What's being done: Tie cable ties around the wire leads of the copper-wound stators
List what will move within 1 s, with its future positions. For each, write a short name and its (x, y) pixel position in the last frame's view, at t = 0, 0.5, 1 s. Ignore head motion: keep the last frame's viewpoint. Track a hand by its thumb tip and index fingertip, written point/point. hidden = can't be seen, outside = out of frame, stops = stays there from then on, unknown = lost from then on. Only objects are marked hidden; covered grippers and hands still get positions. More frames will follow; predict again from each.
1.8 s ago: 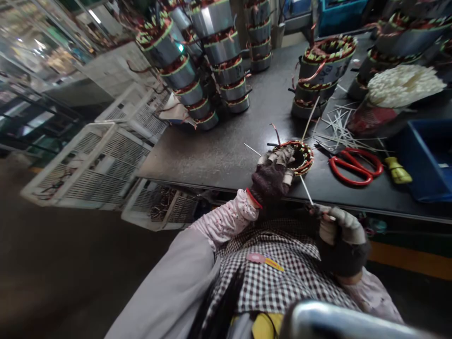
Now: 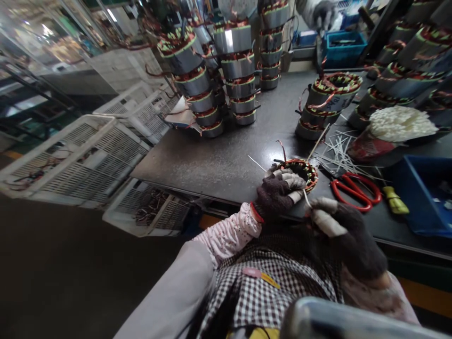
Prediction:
white cable tie: (307, 198) (311, 202) (336, 178)
right hand: (308, 201)/(303, 206) (315, 202)/(313, 210) (343, 176)/(335, 181)

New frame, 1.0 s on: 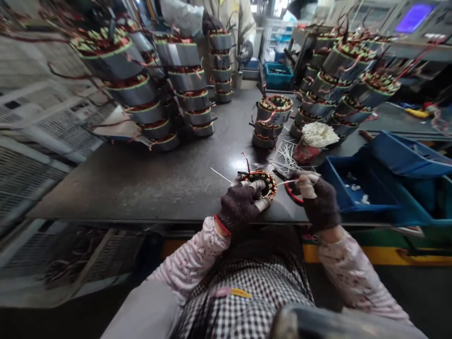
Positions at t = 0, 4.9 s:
copper-wound stator: (259, 186) (297, 88)

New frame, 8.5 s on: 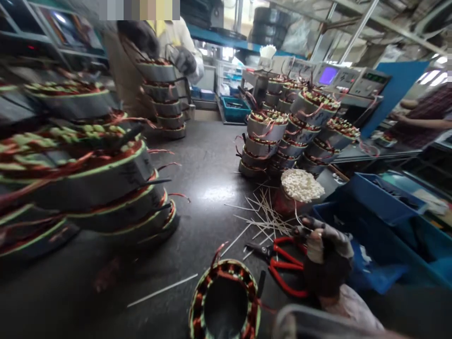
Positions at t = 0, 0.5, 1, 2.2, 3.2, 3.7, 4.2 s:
copper-wound stator: (225, 303) (225, 303) (235, 302) (243, 293) (246, 299) (244, 296) (257, 290)
white cable tie: hidden hidden hidden outside outside (297, 337) (313, 312)
right hand: (312, 231)/(314, 235) (325, 233)/(321, 232) outside outside outside unknown

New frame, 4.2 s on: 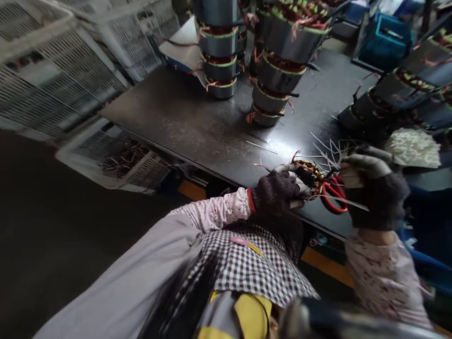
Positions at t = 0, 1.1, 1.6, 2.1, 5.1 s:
white cable tie: hidden hidden hidden (319, 179) (307, 209)
left hand: (303, 203)/(307, 199) (308, 203)/(310, 199) (310, 203)/(310, 195) (288, 188)/(294, 188) (298, 183)/(301, 175)
right hand: (337, 165)/(332, 162) (322, 174)/(336, 152) (331, 162)/(330, 154) (304, 180)/(311, 165) (305, 230)/(307, 226)

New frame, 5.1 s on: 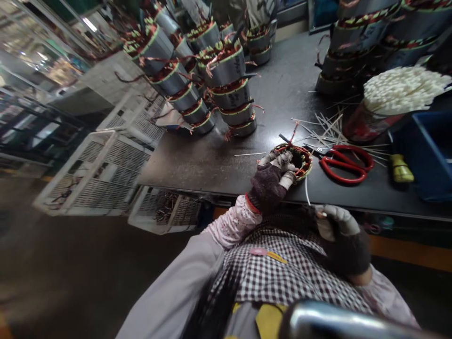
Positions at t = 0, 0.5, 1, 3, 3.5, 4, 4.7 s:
white cable tie: (307, 192) (299, 171) (301, 172) hidden hidden hidden hidden
white cable tie: hidden hidden hidden hidden hidden (312, 180) (299, 185)
left hand: (291, 170)/(292, 161) (294, 170)/(294, 164) (298, 174)/(299, 174) (283, 170)/(289, 160) (294, 171)/(297, 158) (291, 168)/(298, 161) (290, 164)/(293, 149)
right hand: (316, 214)/(310, 210) (314, 199)/(308, 193) (302, 178)/(300, 175) unknown

